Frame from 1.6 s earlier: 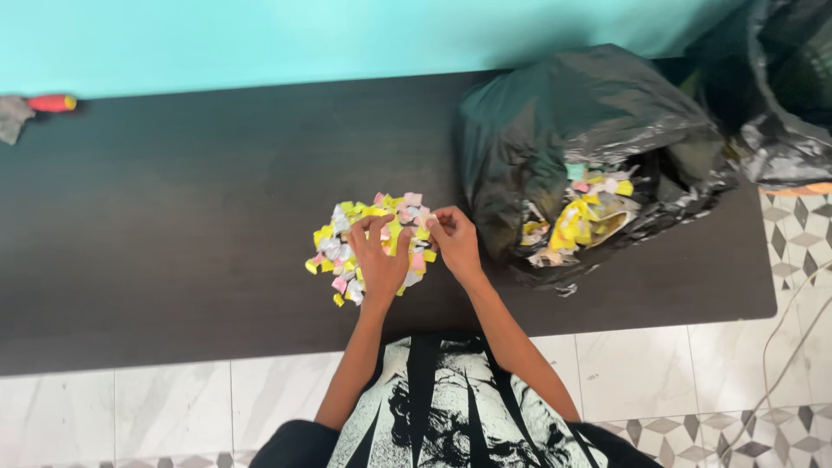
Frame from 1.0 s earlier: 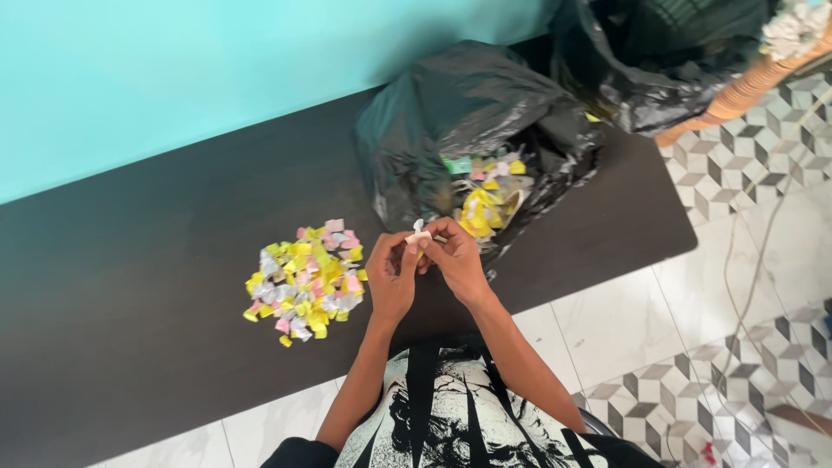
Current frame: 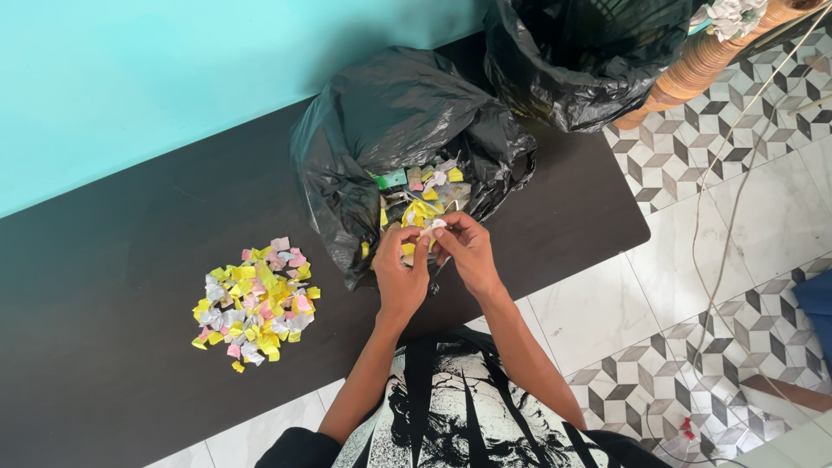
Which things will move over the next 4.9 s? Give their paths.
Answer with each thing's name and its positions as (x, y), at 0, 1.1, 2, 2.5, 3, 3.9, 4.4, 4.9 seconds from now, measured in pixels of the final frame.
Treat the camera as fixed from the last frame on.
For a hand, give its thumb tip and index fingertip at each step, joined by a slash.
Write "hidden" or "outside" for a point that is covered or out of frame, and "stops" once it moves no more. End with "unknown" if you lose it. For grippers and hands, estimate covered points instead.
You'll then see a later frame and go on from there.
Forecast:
handful of mostly yellow paper scraps: (276, 294) (276, 294) (276, 294) (185, 339) (213, 325) (253, 299) (375, 235) (388, 251)
left hand: (427, 237)/(419, 232) (387, 258)/(388, 251) (272, 332)/(266, 329) (262, 343)/(218, 328) (263, 336)/(240, 324) (282, 292)/(283, 293) (372, 287)/(344, 256) (351, 268)/(342, 257)
right hand: (438, 230)/(435, 224) (401, 279)/(402, 284) (314, 318)/(313, 267) (288, 310)/(284, 274) (297, 288)/(294, 279) (331, 268)/(329, 257) (405, 226)/(405, 214) (404, 238)/(407, 228)

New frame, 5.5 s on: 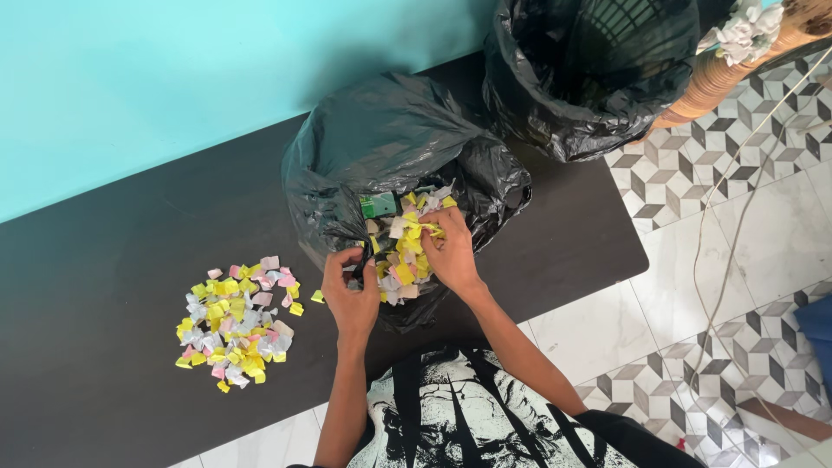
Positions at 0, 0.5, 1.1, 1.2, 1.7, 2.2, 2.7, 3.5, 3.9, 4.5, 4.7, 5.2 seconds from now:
yellow paper scraps: (317, 296) (317, 296) (317, 296) (317, 296) (317, 296) (317, 296) (299, 314) (318, 295) (309, 304) (369, 293) (390, 292) (425, 288)
left hand: (370, 263)/(360, 253) (420, 269)/(418, 266) (420, 268)/(406, 256) (410, 270)/(392, 259) (370, 287)/(349, 272) (327, 317)/(307, 302) (274, 342)/(271, 341) (253, 340)/(251, 336) (286, 325)/(277, 316) (363, 296)/(360, 293) (381, 291)/(378, 290) (423, 291)/(416, 285)
right hand: (424, 232)/(422, 221) (433, 216)/(429, 213) (423, 208)/(430, 200) (427, 197)/(425, 197) (406, 224)/(400, 205) (361, 319)/(361, 308) (306, 331)/(305, 312) (324, 302)/(318, 296) (319, 311)/(311, 304) (382, 302)/(382, 289) (409, 295)/(412, 285) (446, 269)/(443, 264)

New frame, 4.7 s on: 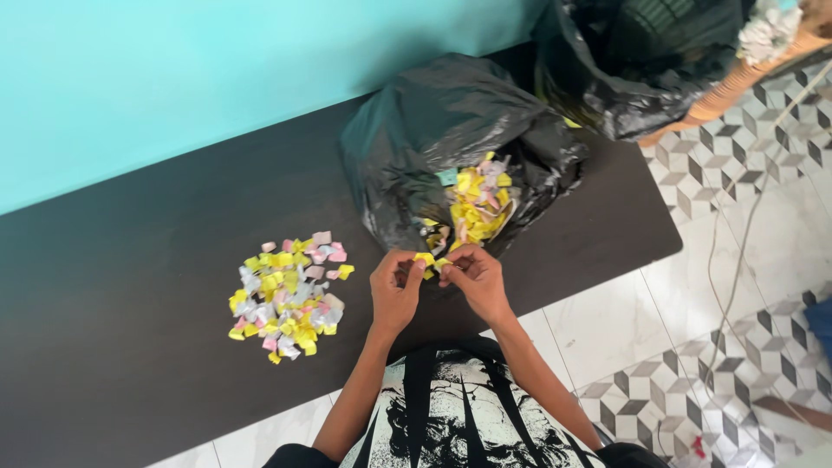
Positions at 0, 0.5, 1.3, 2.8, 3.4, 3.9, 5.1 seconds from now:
yellow paper scraps: (430, 263) (466, 260) hidden hidden hidden hidden hidden
bunch of pink and yellow paper scraps: (333, 261) (333, 261) (333, 261) (333, 261) (333, 261) (334, 250) (342, 243)
left hand: (422, 261)/(419, 260) (464, 263)/(457, 257) (452, 258)/(446, 252) (416, 254)/(411, 251) (322, 290)/(317, 287) (314, 298)/(309, 295) (333, 255)/(321, 241)
right hand: (448, 268)/(451, 258) (485, 245)/(482, 240) (472, 244)/(471, 242) (421, 299)/(422, 297) (371, 274)/(378, 241) (346, 260)/(335, 238) (352, 245)/(349, 240)

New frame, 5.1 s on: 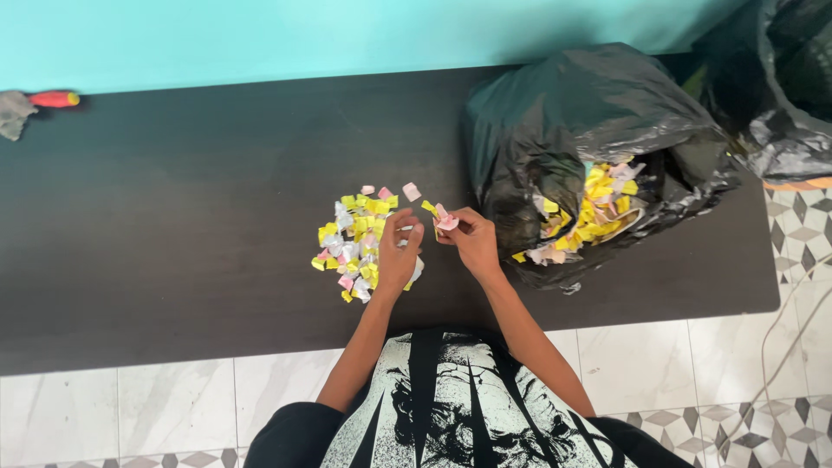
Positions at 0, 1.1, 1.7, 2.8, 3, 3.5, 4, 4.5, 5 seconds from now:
bunch of pink and yellow paper scraps: (443, 218) (597, 235) (626, 223) (594, 219) (579, 222) (547, 233) (526, 239) (513, 238) (531, 231)
left hand: (421, 227)/(410, 210) (545, 230)/(545, 226) (577, 243)/(576, 237) (542, 238)/(541, 228) (530, 237)/(536, 227) (517, 237)/(512, 223) (515, 241)/(515, 229) (503, 238)/(504, 230) (497, 236)/(495, 228)
right hand: (442, 222)/(439, 216) (575, 237)/(568, 232) (598, 225)/(594, 224) (587, 204)/(584, 187) (570, 210)/(562, 198) (543, 227)/(544, 219) (517, 238)/(514, 227) (506, 240)/(505, 229) (530, 225)/(527, 223)

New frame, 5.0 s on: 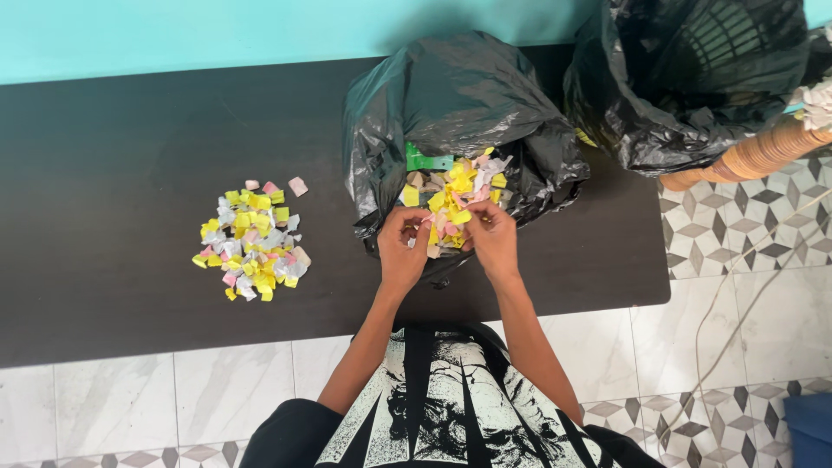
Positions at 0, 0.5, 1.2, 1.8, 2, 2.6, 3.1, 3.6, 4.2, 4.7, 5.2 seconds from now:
bunch of pink and yellow paper scraps: (458, 216) (445, 226) (477, 209) (488, 205) stops
bunch of white, pink and yellow paper scraps: (296, 263) (296, 263) (296, 263) (296, 263) (296, 263) (323, 257) (323, 261) (325, 252) (382, 244) (446, 238) (468, 229)
small pink paper scrap: hidden hidden hidden hidden hidden hidden hidden (332, 244) (388, 236) (396, 223) (363, 233)
left hand: (429, 222)/(427, 213) (442, 228)/(441, 219) (426, 234)/(421, 230) (377, 248)/(374, 245) (352, 256)/(349, 254) (300, 266)/(295, 262) (296, 255)/(293, 251) (325, 245)/(315, 230) (382, 237)/(382, 233) (429, 240)/(429, 236) (441, 233)/(441, 228)
right hand: (464, 211)/(462, 210) (445, 228)/(443, 223) (468, 217)/(473, 191) (393, 266)/(394, 267) (376, 272)/(380, 264) (338, 267)/(351, 241) (350, 257)/(354, 253) (347, 248)/(350, 243) (388, 241)/(388, 239) (445, 237)/(447, 234) (468, 226)/(464, 227)

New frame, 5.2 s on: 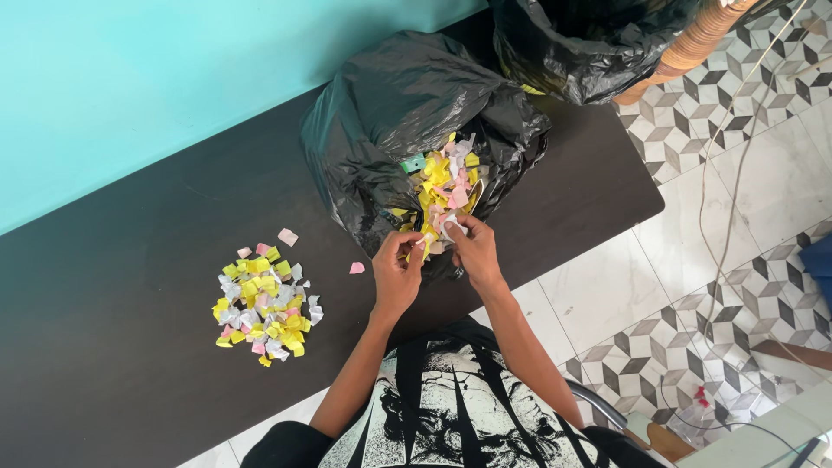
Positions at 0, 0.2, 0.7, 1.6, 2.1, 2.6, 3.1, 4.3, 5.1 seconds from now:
bunch of white, pink and yellow paper scraps: (442, 233) (441, 219) (431, 228) (432, 231) (438, 221) (392, 260) (390, 259) hidden hidden
small pink paper scrap: (356, 268) (356, 268) (356, 268) (356, 268) (356, 268) (349, 269) (384, 248) hidden hidden
left hand: (423, 242)/(422, 237) (422, 244)/(421, 239) (428, 234)/(427, 223) (437, 230)/(431, 226) (386, 243)/(381, 238) (358, 280)/(350, 266) (386, 250)/(386, 246) (342, 286)/(341, 281) (251, 341)/(243, 337)
right hand: (447, 224)/(445, 226) (445, 215)/(440, 209) (441, 227)/(437, 222) (441, 231)/(439, 226) (446, 214)/(445, 207) (405, 254)/(407, 249) (414, 250)/(410, 239) (374, 245)/(368, 237) (280, 293)/(258, 263)

